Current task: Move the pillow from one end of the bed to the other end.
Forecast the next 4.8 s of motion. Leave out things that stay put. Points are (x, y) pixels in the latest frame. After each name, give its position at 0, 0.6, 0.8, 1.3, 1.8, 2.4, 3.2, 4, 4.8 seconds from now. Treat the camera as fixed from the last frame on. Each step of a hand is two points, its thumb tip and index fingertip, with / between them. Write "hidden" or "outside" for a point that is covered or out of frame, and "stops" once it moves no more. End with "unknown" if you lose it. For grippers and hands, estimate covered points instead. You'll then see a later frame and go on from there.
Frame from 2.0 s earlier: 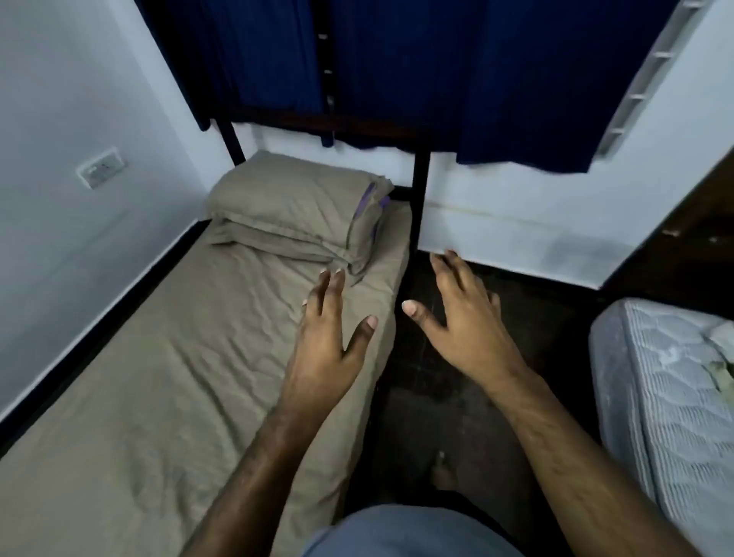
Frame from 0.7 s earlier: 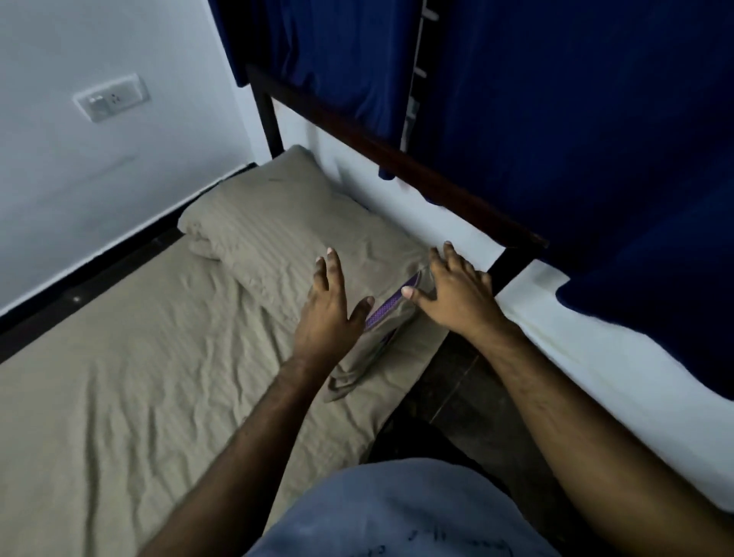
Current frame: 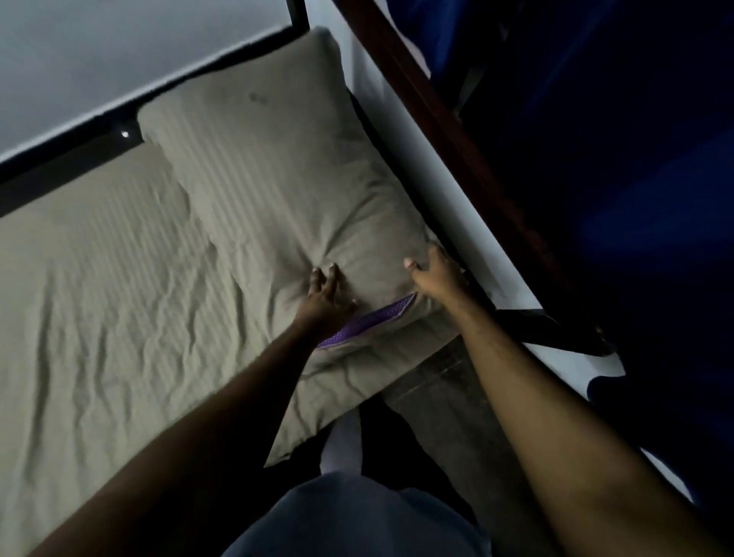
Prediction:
stack of two beige pillows: (287, 195) (294, 211) (293, 215) (246, 213) (110, 390) outside outside outside outside
left hand: (357, 300)/(328, 264) (356, 307)/(328, 272) (351, 308)/(322, 271) (293, 360)/(230, 346) outside outside outside outside outside
right hand: (406, 258)/(431, 240) (395, 275)/(421, 260) (393, 272)/(419, 255) (282, 302)/(305, 290) outside unknown

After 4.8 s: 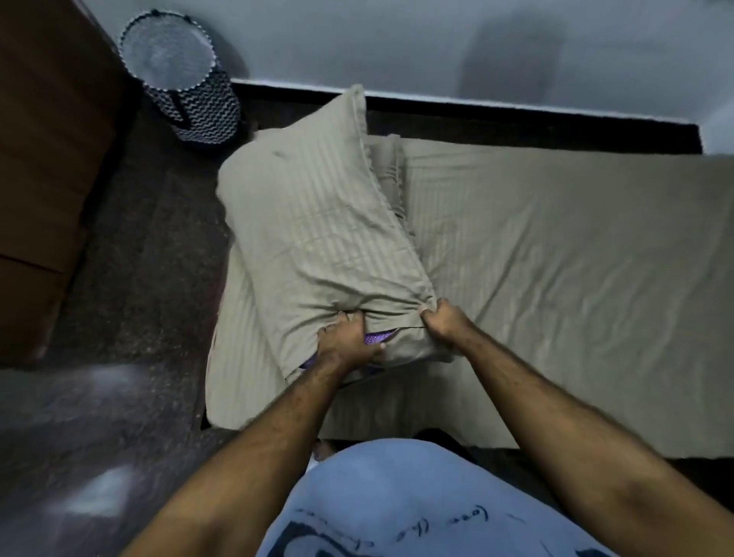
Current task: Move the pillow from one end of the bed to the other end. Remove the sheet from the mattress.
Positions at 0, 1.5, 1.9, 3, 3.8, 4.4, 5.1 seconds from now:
stack of two beige pillows: (325, 241) (404, 296) stops
beige bed sheet: (528, 281) (528, 281) (528, 281) (528, 281) outside outside outside
left hand: (385, 346)/(356, 321) outside outside outside outside outside outside
right hand: (423, 306)/(438, 307) outside outside outside outside outside outside

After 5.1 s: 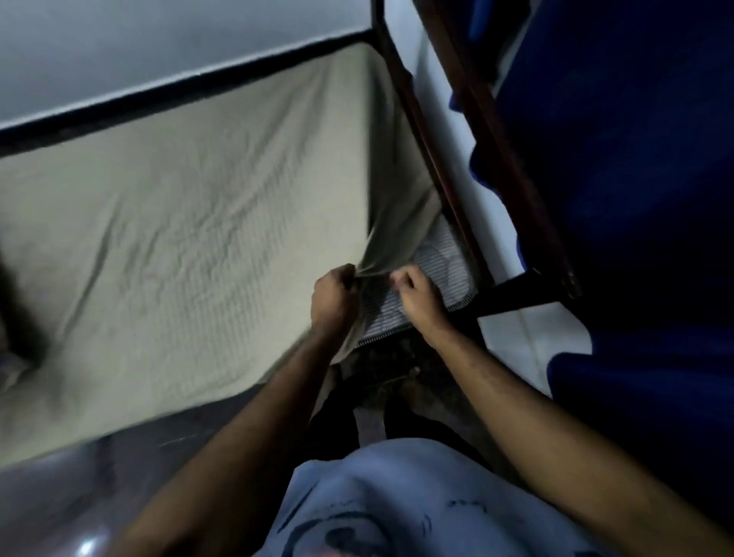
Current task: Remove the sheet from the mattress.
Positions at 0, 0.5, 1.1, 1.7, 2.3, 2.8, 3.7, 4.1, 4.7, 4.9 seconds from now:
beige bed sheet: (218, 241) (164, 255) (134, 266) (78, 306) (68, 313) outside outside outside outside outside
left hand: (356, 285)/(349, 295) (295, 260)/(300, 267) (194, 372)/(237, 363) (195, 375)/(212, 365) (191, 400)/(199, 392) (71, 440)/(100, 412) (37, 491)/(59, 478) (36, 519)/(55, 511) outside outside
right hand: (397, 279)/(391, 284) (294, 309)/(307, 321) (249, 304)/(245, 319) (148, 356)/(174, 353) (129, 418)/(135, 408) (41, 409)/(55, 392) outside outside outside outside

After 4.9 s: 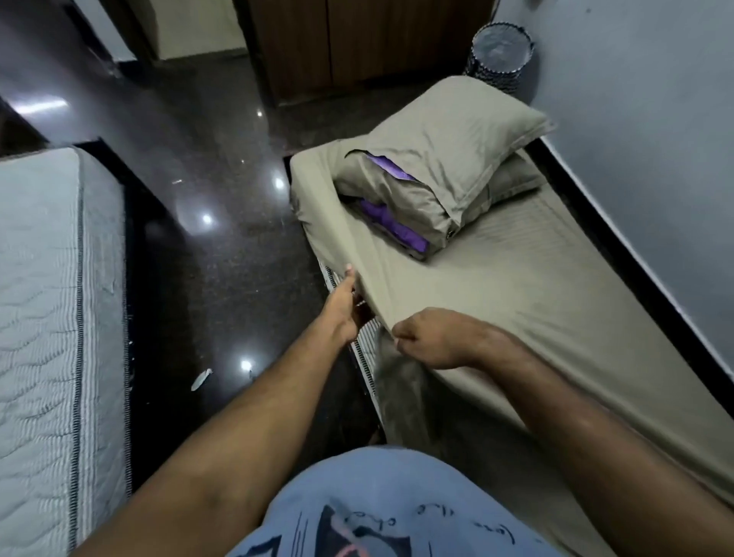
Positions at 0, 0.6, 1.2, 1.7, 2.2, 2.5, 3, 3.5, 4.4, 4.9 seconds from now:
beige bed sheet: (539, 310) (486, 246) (422, 222) (480, 170) (363, 192) (345, 182) (394, 140) (403, 139) (462, 101) (443, 108)
left hand: (354, 267)/(373, 279) (354, 245)/(356, 251) (299, 182)/(310, 205) (326, 152)/(327, 159) (317, 158)/(319, 171) (320, 156)/(316, 166) (313, 113)/(313, 119) (344, 123)/(345, 123) (346, 68)/(340, 70) (375, 71)/(370, 71)
right hand: (401, 340)/(409, 348) (324, 212)/(345, 219) (326, 176)/(333, 181) (341, 164)/(342, 167) (306, 124)/(324, 137) (322, 146)/(328, 148) (331, 98)/(333, 105) (319, 106)/(324, 113) (378, 76)/(380, 86) (376, 72)/(376, 85)

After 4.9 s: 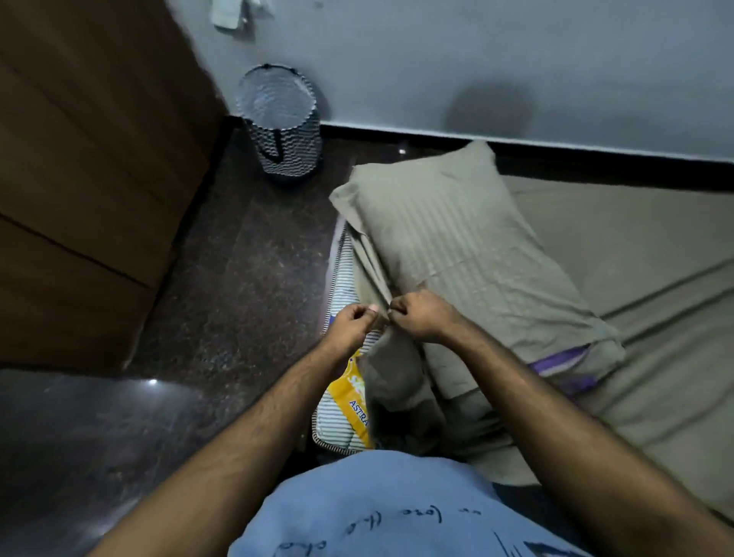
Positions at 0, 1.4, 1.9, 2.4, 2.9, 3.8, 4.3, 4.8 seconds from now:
beige bed sheet: (642, 310) (585, 283) (501, 227) (452, 175) (433, 168) (455, 129) (455, 124) (494, 112)
left hand: (376, 308)/(379, 317) (314, 269)/(324, 277) (299, 289)/(304, 282) (264, 257)/(268, 256) (299, 233)/(291, 238) (288, 221)/(276, 218) (304, 204)/(295, 206) (322, 161)/(318, 165)
right hand: (394, 312)/(404, 321) (340, 323)/(343, 331) (301, 250)/(320, 257) (286, 238)/(292, 241) (273, 249)/(281, 240) (301, 197)/(315, 198) (333, 167)/(338, 174) (333, 153)/(340, 158)

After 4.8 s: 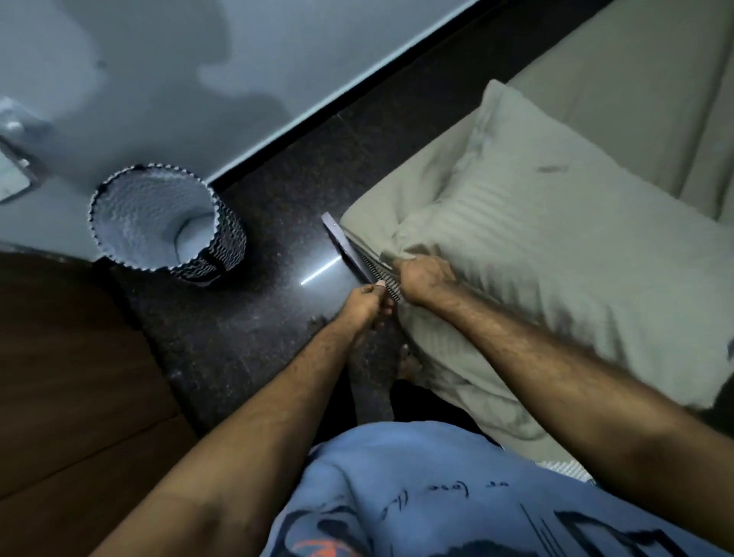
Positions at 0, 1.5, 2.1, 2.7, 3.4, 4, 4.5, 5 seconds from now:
beige bed sheet: (631, 103) (603, 108) (571, 96) (659, 82) (582, 16) (613, 3) outside outside
left hand: (380, 282)/(389, 295) (390, 216)/(392, 198) (387, 229)/(392, 218) (417, 149)/(433, 194) (408, 118)/(401, 132) (431, 95)/(424, 106) (447, 83)/(447, 93) (535, 8)/(536, 40)
right hand: (397, 268)/(393, 261) (387, 171)/(400, 197) (389, 184)/(391, 191) (437, 178)/(435, 197) (428, 109)/(429, 126) (433, 61)/(452, 92) (472, 74)/(473, 92) (474, 42)/(468, 70)

